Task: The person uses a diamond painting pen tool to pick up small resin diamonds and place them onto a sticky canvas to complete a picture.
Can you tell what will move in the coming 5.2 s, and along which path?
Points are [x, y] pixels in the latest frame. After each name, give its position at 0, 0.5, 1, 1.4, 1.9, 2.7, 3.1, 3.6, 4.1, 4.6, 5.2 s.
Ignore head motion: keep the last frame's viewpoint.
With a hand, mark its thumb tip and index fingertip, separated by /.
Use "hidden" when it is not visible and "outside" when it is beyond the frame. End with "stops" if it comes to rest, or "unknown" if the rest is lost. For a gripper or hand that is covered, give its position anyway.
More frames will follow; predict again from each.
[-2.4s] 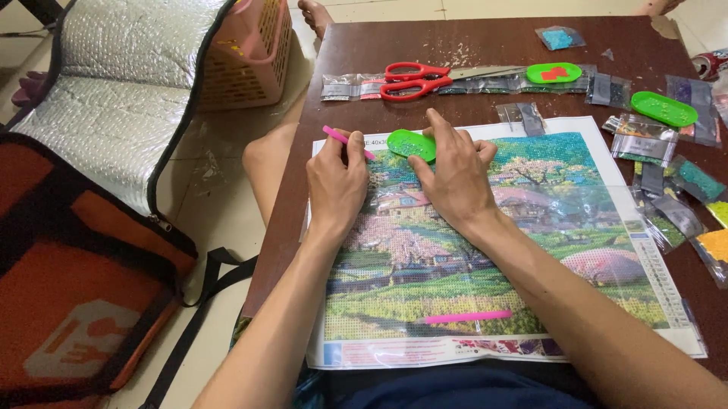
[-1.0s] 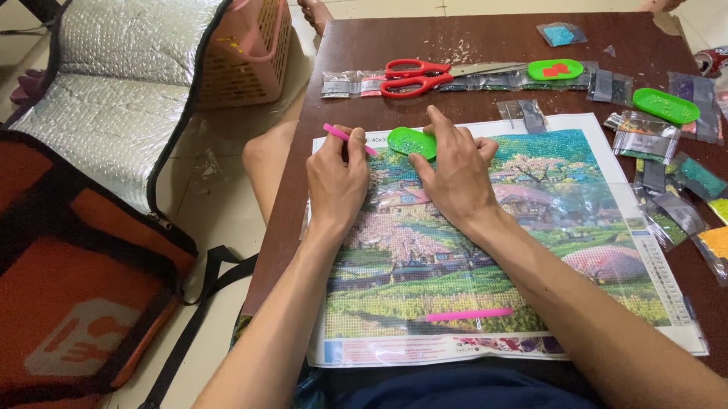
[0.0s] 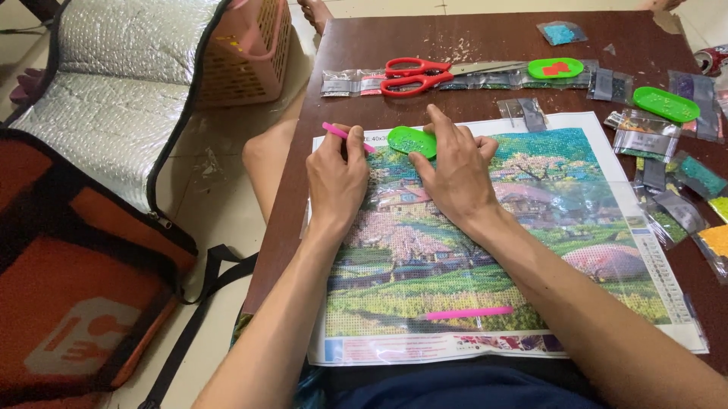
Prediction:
green tray with blue diamonds: [412, 141] [411, 141] [411, 141] [411, 141] [412, 142] [411, 143] [411, 142] [411, 143] [412, 142] [400, 152] [401, 148]
right hand: [416, 152]/[429, 107] [415, 151]/[428, 107] [415, 151]/[427, 107] [415, 151]/[428, 107] [415, 153]/[428, 108] [415, 154]/[428, 110] [415, 153]/[428, 111] [415, 152]/[428, 110] [416, 153]/[427, 110] [404, 163]/[411, 112] [404, 161]/[414, 108]

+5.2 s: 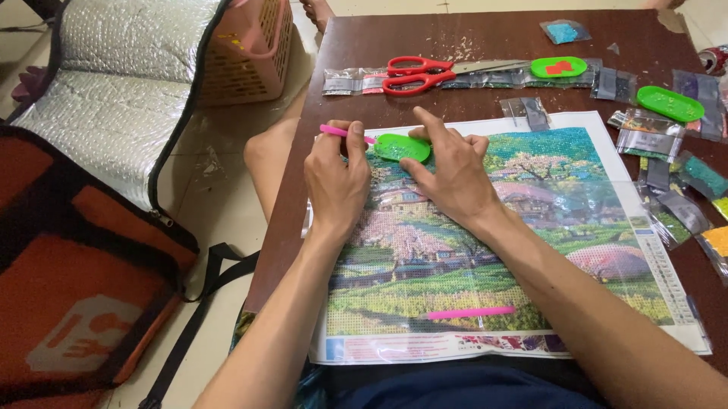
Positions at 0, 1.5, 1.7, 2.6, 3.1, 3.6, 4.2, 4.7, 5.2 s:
green tray with blue diamonds: [403, 148] [399, 152] [400, 149] [415, 139] [415, 139] [414, 141] [419, 136] [431, 131] [422, 142]
right hand: [406, 160]/[415, 107] [402, 163]/[409, 112] [404, 161]/[410, 110] [418, 151]/[431, 106] [418, 151]/[432, 105] [416, 153]/[429, 105] [420, 147]/[438, 103] [432, 141]/[450, 96] [425, 152]/[439, 104]

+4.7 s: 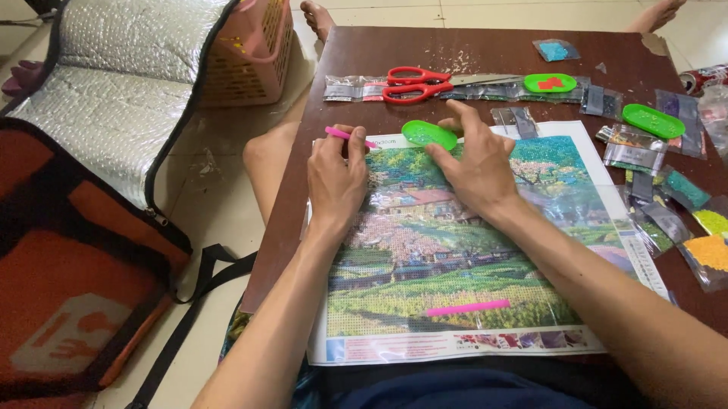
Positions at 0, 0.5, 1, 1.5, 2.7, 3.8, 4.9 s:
pink diamond painting pen: [350, 137] [345, 133] [346, 133] [368, 139] stops
green tray with blue diamonds: [429, 135] [421, 146] [420, 154] [420, 155] stops
left hand: [357, 130]/[363, 143] [355, 124]/[358, 140] [356, 124]/[362, 145] [380, 135]/[380, 144] stops
right hand: [430, 145]/[448, 103] [423, 155]/[438, 110] [421, 166]/[433, 119] [421, 166]/[431, 121] [422, 167]/[430, 121] [420, 172]/[424, 122] [420, 171]/[424, 121]

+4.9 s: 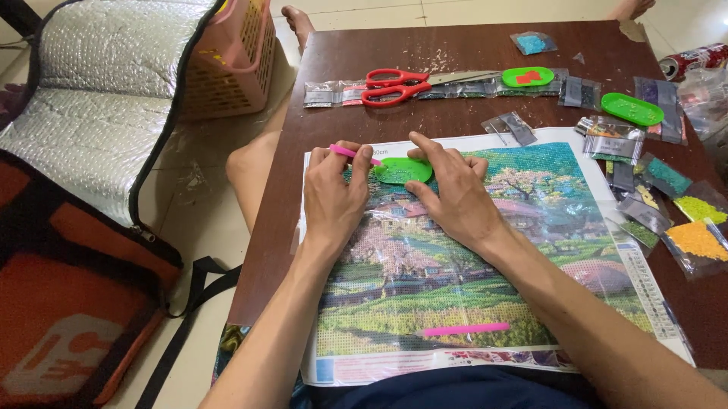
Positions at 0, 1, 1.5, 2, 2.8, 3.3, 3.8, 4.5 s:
right hand: [409, 183]/[410, 132] [408, 185]/[409, 133] [408, 185]/[409, 134] [406, 178]/[404, 147] [412, 156]/[418, 173] [406, 183]/[407, 151] [406, 183]/[410, 134] [404, 184]/[408, 134]

